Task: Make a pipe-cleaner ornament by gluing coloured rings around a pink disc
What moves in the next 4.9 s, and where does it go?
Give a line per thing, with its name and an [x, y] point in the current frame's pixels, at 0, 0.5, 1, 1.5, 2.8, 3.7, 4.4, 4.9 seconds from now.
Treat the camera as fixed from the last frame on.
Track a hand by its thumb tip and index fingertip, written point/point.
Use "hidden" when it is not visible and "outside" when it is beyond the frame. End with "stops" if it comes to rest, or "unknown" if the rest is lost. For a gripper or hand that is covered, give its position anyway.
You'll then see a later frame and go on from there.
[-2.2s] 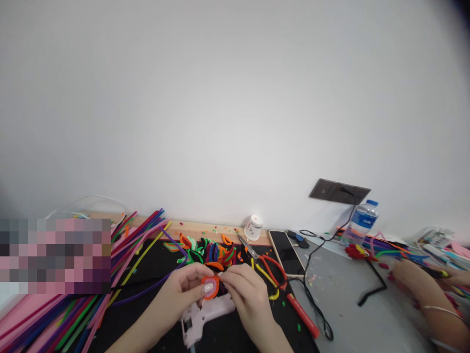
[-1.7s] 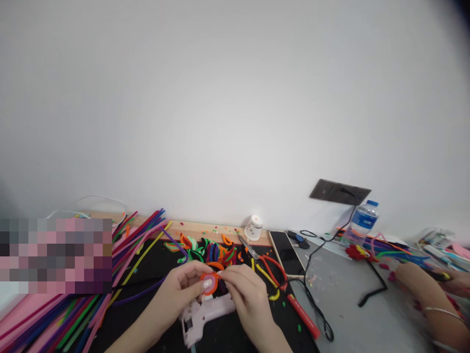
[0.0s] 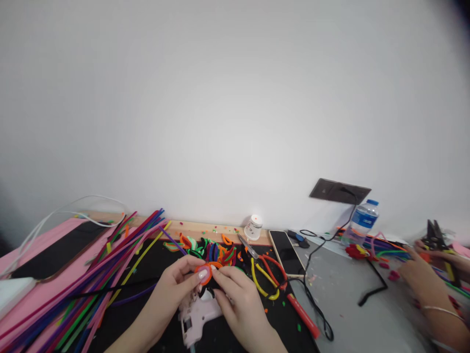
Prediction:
left hand: [211, 272]/[206, 270] [211, 272]/[207, 269] [211, 270]/[207, 269] [212, 271]/[207, 271] [213, 284]/[214, 267] [209, 287]/[211, 277] stops

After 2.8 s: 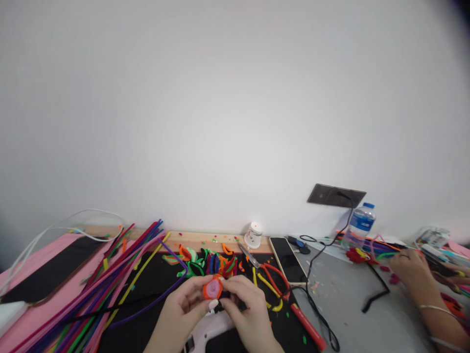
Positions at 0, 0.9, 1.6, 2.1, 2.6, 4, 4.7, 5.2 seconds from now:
pink disc with orange pipe-cleaner ring: [212, 288] [211, 292] [209, 296] [209, 295] [210, 295] [209, 296] [206, 292] [180, 267]
left hand: [215, 299]/[216, 281] [211, 302]/[214, 291] [208, 307]/[217, 286] [210, 305]/[217, 284] [209, 306]/[214, 288] [209, 306]/[213, 289] [210, 298]/[208, 283] [193, 270]/[182, 259]
right hand: [223, 297]/[217, 287] [220, 298]/[214, 288] [218, 300]/[211, 292] [221, 300]/[212, 293] [222, 303]/[213, 293] [222, 300]/[216, 287] [233, 289]/[233, 296] [227, 302]/[226, 309]

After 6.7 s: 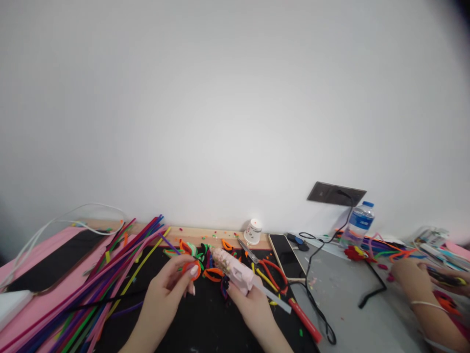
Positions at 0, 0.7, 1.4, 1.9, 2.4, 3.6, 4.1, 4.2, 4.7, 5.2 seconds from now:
pink disc with orange pipe-cleaner ring: [192, 270] [193, 274] [209, 297] [209, 299] [208, 296] [207, 293] [206, 291] [206, 291] [202, 283] [194, 270]
pale pink hot glue gun: [236, 272] [202, 314] [242, 270] [237, 275] [238, 273] [235, 275] [235, 276] [234, 276] [235, 271] [233, 272]
left hand: [196, 268]/[194, 264] [196, 273]/[196, 270] [221, 292]/[213, 292] [220, 292]/[212, 293] [217, 289]/[209, 291] [217, 288]/[209, 289] [213, 284]/[211, 285] [213, 284]/[211, 285] [208, 277]/[205, 275] [200, 266]/[194, 264]
right hand: [228, 284]/[224, 276] [211, 335]/[206, 302] [226, 288]/[233, 273] [227, 291]/[229, 277] [228, 293]/[229, 277] [228, 292]/[224, 281] [228, 292]/[224, 282] [228, 293]/[223, 282] [228, 288]/[224, 282] [224, 284]/[227, 286]

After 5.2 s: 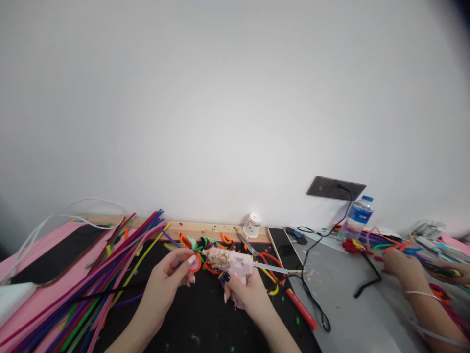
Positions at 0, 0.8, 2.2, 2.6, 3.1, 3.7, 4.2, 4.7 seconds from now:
right hand: [223, 275]/[227, 278] [224, 274]/[226, 287] [223, 276]/[227, 283] [222, 277]/[228, 290] [222, 279]/[225, 287] [221, 280]/[224, 291] [218, 281]/[223, 289] [221, 280]/[225, 288]

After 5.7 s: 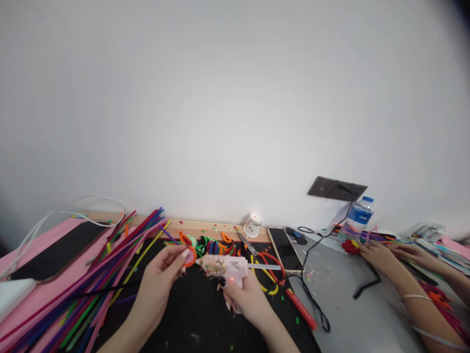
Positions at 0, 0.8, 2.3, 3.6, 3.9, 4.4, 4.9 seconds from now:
pink disc with orange pipe-cleaner ring: [189, 256] [189, 256] [190, 258] [189, 256] [190, 257] [190, 258] [174, 245]
pale pink hot glue gun: [227, 268] [228, 267] [229, 266] [227, 269] [229, 267] [232, 265] [217, 283]
left hand: [193, 252]/[187, 250] [193, 253]/[188, 252] [194, 253]/[189, 253] [193, 252]/[188, 250] [194, 253]/[188, 251] [194, 254]/[189, 252] [176, 242]/[170, 240]
right hand: [219, 278]/[224, 288] [220, 279]/[224, 286] [221, 278]/[227, 284] [219, 281]/[223, 286] [219, 279]/[226, 284] [224, 275]/[228, 276] [217, 298]/[214, 289]

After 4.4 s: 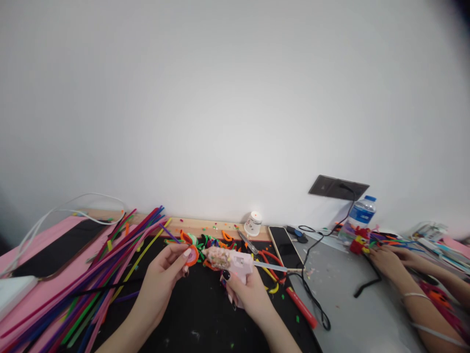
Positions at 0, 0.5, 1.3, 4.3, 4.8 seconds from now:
pink disc with orange pipe-cleaner ring: [191, 256] [175, 243] [159, 235] hidden hidden
pale pink hot glue gun: [233, 263] [217, 281] [200, 313] [193, 310] [193, 310]
short yellow pipe cleaner: [66, 316] [66, 316] [66, 316] [66, 316] [55, 286]
left hand: [195, 252]/[190, 250] [176, 240]/[170, 238] [159, 232]/[151, 231] unknown
right hand: [224, 273]/[229, 274] [218, 296]/[215, 287] [207, 337]/[203, 296] [95, 285]/[94, 292] [81, 282]/[64, 288]

